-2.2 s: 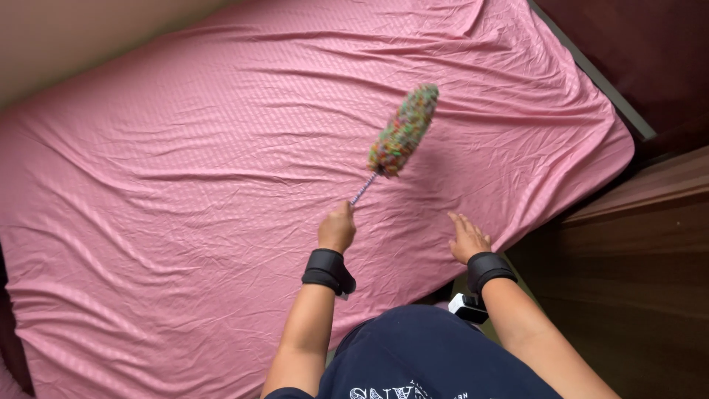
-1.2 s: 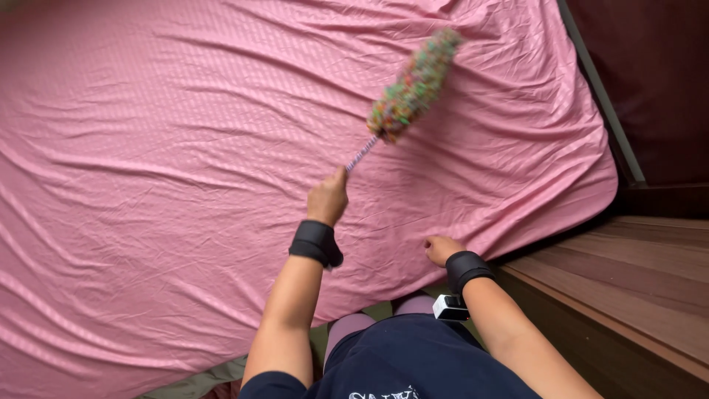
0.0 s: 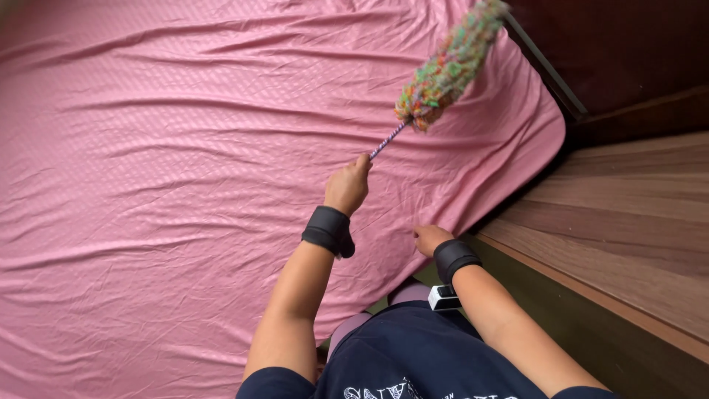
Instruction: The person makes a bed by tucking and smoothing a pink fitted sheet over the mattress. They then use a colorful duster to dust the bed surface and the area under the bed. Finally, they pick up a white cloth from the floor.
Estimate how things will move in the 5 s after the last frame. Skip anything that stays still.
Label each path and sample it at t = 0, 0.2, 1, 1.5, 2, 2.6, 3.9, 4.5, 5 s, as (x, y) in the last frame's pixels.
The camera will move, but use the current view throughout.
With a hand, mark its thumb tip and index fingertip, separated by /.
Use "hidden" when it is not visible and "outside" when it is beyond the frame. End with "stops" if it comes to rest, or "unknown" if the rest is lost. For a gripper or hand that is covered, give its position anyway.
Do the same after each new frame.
multicolored fluffy duster: (439, 82) (489, 158) (434, 217) (360, 315) (367, 276) (421, 167) (550, 142) (553, 156) (529, 198)
left hand: (369, 166)/(365, 165) (402, 193)/(401, 190) (349, 260)/(348, 256) (281, 357)/(280, 351) (296, 337)/(293, 327) (364, 254)/(360, 242) (486, 172)/(484, 165) (477, 182)/(478, 177) (405, 219)/(411, 209)
right hand: (419, 238)/(417, 235) (424, 244)/(421, 240) (422, 258)/(425, 254) (399, 309)/(400, 301) (423, 303)/(424, 295) (463, 285)/(462, 276) (468, 251)/(474, 230) (470, 261)/(479, 240) (469, 262)/(473, 250)

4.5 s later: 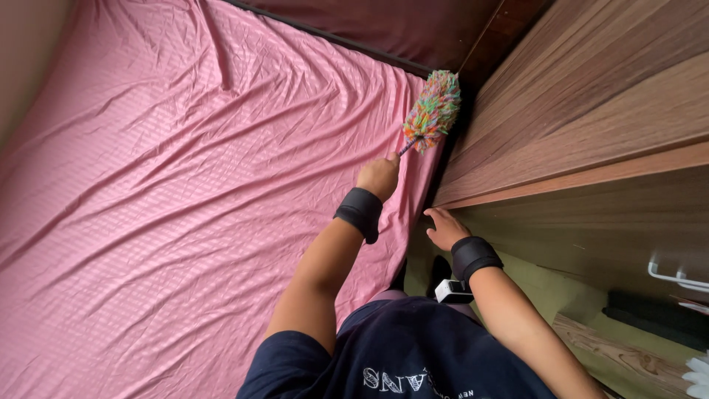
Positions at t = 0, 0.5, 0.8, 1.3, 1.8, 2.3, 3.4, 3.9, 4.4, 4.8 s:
multicolored fluffy duster: (429, 116) (421, 154) (476, 121) (427, 155) (491, 113) (430, 73) (508, 61) (433, 163) (582, 59) (496, 104)
left hand: (390, 166)/(389, 162) (342, 221)/(344, 212) (378, 220)/(377, 211) (355, 213)/(354, 210) (399, 218)/(394, 211) (357, 183)/(350, 181) (410, 181)/(416, 151) (379, 227)/(377, 219) (426, 211)/(432, 188) (433, 228)/(429, 209)
right hand: (429, 230)/(426, 211) (431, 233)/(429, 222) (433, 233)/(432, 221) (442, 243)/(442, 234) (438, 242)/(438, 233) (445, 247)/(445, 238) (414, 190)/(419, 171) (416, 207)/(423, 201) (435, 196)/(425, 180) (435, 214)/(438, 212)

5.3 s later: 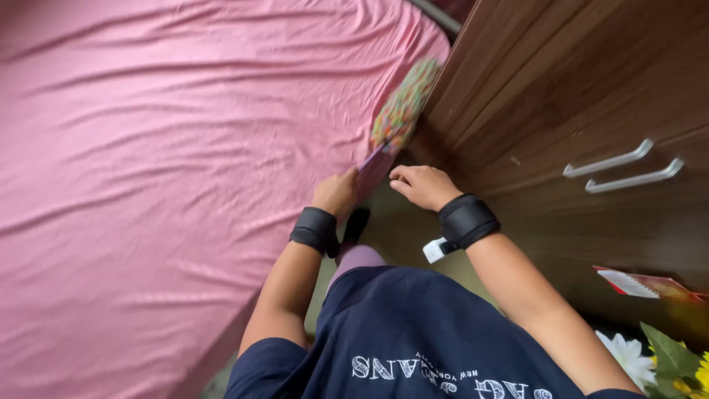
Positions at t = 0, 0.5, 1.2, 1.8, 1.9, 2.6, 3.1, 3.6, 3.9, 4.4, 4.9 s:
multicolored fluffy duster: (397, 116) (292, 294) outside outside outside (228, 393) outside outside outside outside outside
left hand: (356, 178)/(355, 171) (278, 332)/(278, 334) outside outside outside outside outside outside outside outside outside
right hand: (393, 184)/(394, 177) (401, 268)/(400, 263) (310, 346)/(312, 339) (303, 348)/(304, 341) (308, 344)/(308, 338) (326, 346)/(325, 340) outside outside outside outside outside

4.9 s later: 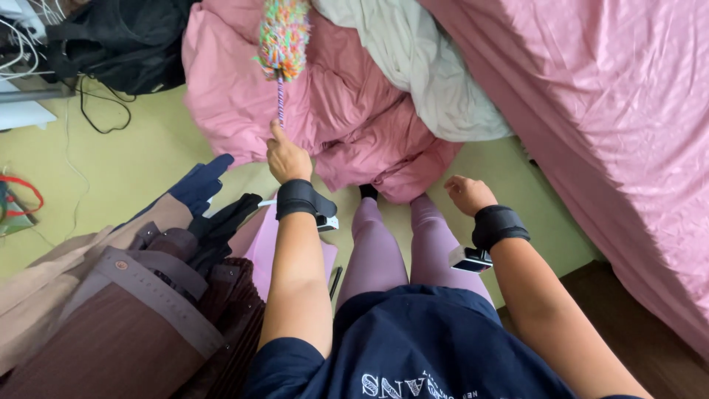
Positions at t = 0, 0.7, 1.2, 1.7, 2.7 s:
multicolored fluffy duster: (282, 47) (289, 5) stops
white cloth: (412, 61) (412, 61) (406, 69) (428, 89) (495, 253)
left hand: (290, 147)/(275, 121) (382, 114)/(385, 98) (407, 117)/(406, 108) (422, 210)/(430, 208) (517, 347)/(546, 361)
right hand: (451, 189)/(446, 187) (434, 157)/(435, 154) (452, 156)/(451, 150) (435, 194)/(435, 161) (516, 354)/(556, 328)

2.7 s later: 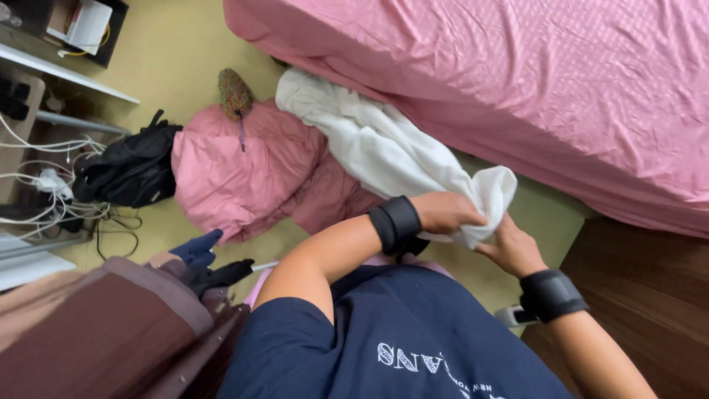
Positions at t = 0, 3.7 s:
white cloth: (399, 153) (524, 187)
left hand: (460, 223)/(487, 223) (599, 100)/(591, 80)
right hand: (474, 244)/(491, 204) (681, 168)/(661, 180)

